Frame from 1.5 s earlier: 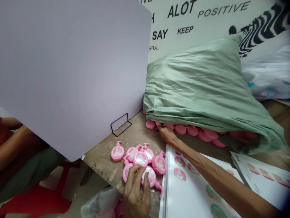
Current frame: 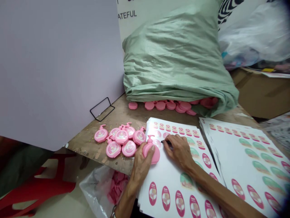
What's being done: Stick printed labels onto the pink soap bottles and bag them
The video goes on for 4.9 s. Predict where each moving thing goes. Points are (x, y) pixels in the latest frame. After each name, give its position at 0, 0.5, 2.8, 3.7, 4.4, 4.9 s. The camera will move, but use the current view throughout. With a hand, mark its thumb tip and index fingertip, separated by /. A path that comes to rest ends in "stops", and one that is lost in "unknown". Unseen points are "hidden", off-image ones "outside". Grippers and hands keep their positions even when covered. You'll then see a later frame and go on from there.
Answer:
black tweezers: (167, 142) (168, 144) (166, 153) (166, 153) (165, 143) (166, 123)
pink soap bottle: (151, 153) (151, 153) (149, 159) (149, 160) (150, 157) (116, 140)
round pink label: (157, 144) (157, 144) (149, 158) (149, 158) (151, 155) (117, 140)
left hand: (154, 145)/(153, 143) (153, 145)/(152, 143) (137, 144)/(144, 139) (136, 142)/(149, 141) (145, 151)/(143, 144) (116, 133)/(115, 133)
right hand: (165, 141)/(166, 144) (166, 142)/(167, 145) (155, 155)/(153, 151) (156, 155)/(153, 150) (152, 153)/(160, 131) (161, 121)/(161, 124)

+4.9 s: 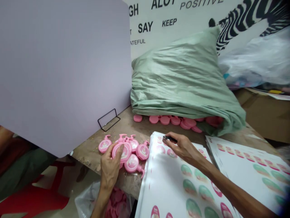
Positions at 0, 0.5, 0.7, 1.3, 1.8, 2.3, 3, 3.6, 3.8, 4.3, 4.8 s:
black tweezers: (170, 139) (141, 121) (136, 119) (147, 125) (169, 153) (178, 159) (181, 157) (181, 159) (179, 159) (185, 152) (176, 161)
pink soap bottle: (121, 151) (126, 145) stops
pink soap bottle: (138, 118) (138, 118) (136, 117) (142, 126) (154, 147) (147, 171) (159, 158) (159, 158) (159, 158) (158, 158) (160, 161)
round pink label: (122, 152) (127, 145) stops
round pink label: (172, 153) (172, 153) (172, 153) (172, 153) (172, 153) (172, 153) (172, 153) (172, 153) (169, 157) (174, 150) (160, 162)
left hand: (122, 145)/(120, 144) (123, 139)/(124, 139) (122, 138)/(124, 141) (117, 140)/(119, 138) (139, 155)/(135, 141) (146, 161)/(146, 159) (163, 153)/(160, 149) (164, 151)/(161, 150) (164, 152)/(161, 151) (158, 149)/(160, 148) (151, 147)/(161, 148)
right hand: (165, 137)/(166, 140) (141, 123)/(141, 122) (136, 121)/(137, 118) (144, 126)/(146, 129) (161, 147)/(168, 156) (177, 157)/(178, 163) (176, 154)/(177, 156) (175, 157)/(178, 160) (173, 156)/(177, 159) (179, 149)/(180, 150) (168, 160)/(165, 156)

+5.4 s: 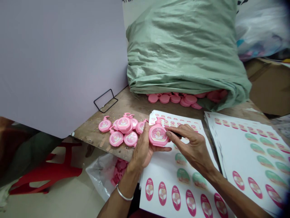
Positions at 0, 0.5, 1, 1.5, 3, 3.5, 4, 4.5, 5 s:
black tweezers: (175, 134) (176, 134) (177, 120) (158, 118) (155, 128) (168, 117) (173, 110) (169, 105) (171, 96)
pink soap bottle: (159, 135) (158, 135) (139, 136) (98, 130) hidden hidden hidden hidden hidden
white sheet of printed labels: (179, 163) (179, 163) (179, 163) (179, 163) (179, 163) (179, 163) (182, 153) (177, 154) (176, 155)
round pink label: (159, 135) (161, 134) (135, 135) (94, 130) hidden hidden hidden hidden hidden
round pink label: (155, 130) (155, 130) (155, 130) (155, 130) (155, 130) (155, 130) (159, 121) (156, 123) (155, 121)
clear plastic bag: (106, 176) (106, 176) (106, 176) (106, 176) (107, 188) (105, 168) stops
left hand: (148, 123)/(161, 124) (163, 129)/(164, 128) (137, 128)/(138, 131) (93, 125)/(98, 127) (109, 170)/(107, 167) (107, 153)/(110, 155) (173, 179)/(171, 161) (170, 177)/(170, 175) (143, 145)/(149, 144)
right hand: (168, 133)/(165, 129) (168, 133)/(166, 129) (164, 123)/(170, 115) (160, 116)/(159, 118) (106, 192)/(108, 189) (162, 117)/(160, 118) (172, 111)/(171, 111) (170, 108)/(169, 106) (165, 96)/(167, 97)

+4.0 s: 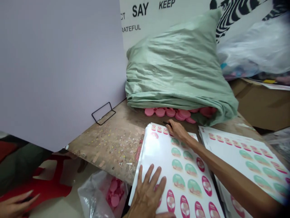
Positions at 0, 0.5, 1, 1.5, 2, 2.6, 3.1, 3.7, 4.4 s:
black tweezers: (168, 124) (164, 119) (165, 110) (160, 145) (159, 137) (161, 136) (161, 137) (161, 133) (169, 133)
pink soap bottle: (160, 112) (160, 112) (160, 112) (154, 140) (137, 153) (148, 141) (147, 142) (147, 144) (153, 156)
round pink label: (155, 135) (151, 137) (148, 136) (148, 136) (148, 136) (148, 136) (148, 136) (148, 134) (153, 126)
left hand: (167, 202)/(165, 180) (163, 200)/(164, 197) (136, 163)/(141, 161) (147, 146)/(145, 130) (134, 145)/(136, 142) (147, 134)/(146, 133) (147, 136)/(146, 133) (146, 139)/(144, 132) (153, 149)/(154, 146)
right hand: (167, 125)/(166, 125) (165, 122)/(163, 120) (160, 110)/(162, 111) (154, 138)/(164, 150) (159, 137)/(159, 140) (158, 136)/(158, 137) (155, 136)/(159, 137) (152, 132)/(158, 136) (159, 125)/(161, 130)

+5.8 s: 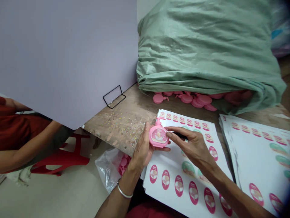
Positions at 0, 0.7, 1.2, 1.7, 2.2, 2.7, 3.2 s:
black tweezers: (181, 136) (180, 136) (179, 135) (179, 135) (171, 124) (170, 107) (169, 99)
pink soap bottle: (159, 136) (158, 136) (158, 136) (158, 137) (158, 136) (132, 130) (134, 131)
round pink label: (159, 136) (158, 136) (159, 136) (159, 137) (158, 136) (133, 130) (135, 130)
left hand: (149, 122)/(162, 125) (146, 122)/(161, 124) (159, 127)/(163, 124) (164, 132)/(162, 125) (153, 129)/(154, 127) (132, 125)/(131, 127) (133, 124)/(132, 126)
right hand: (166, 133)/(164, 130) (166, 133)/(164, 130) (165, 133)/(164, 129) (166, 133)/(165, 130) (159, 130)/(169, 115) unknown

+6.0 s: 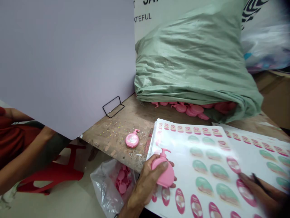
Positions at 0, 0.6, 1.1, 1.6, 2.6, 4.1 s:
black tweezers: hidden hidden (176, 134) (173, 134) (170, 128) (176, 142)
pink soap bottle: (163, 172) (153, 164) (158, 148) (158, 145) (160, 148) (158, 142)
round pink label: hidden (162, 134) (162, 134) (162, 134) (161, 132) (158, 142)
left hand: (167, 161)/(167, 162) (150, 148)/(153, 147) (163, 140)/(161, 140) (163, 138)/(160, 137) (165, 143)/(164, 140) (149, 131)/(161, 133)

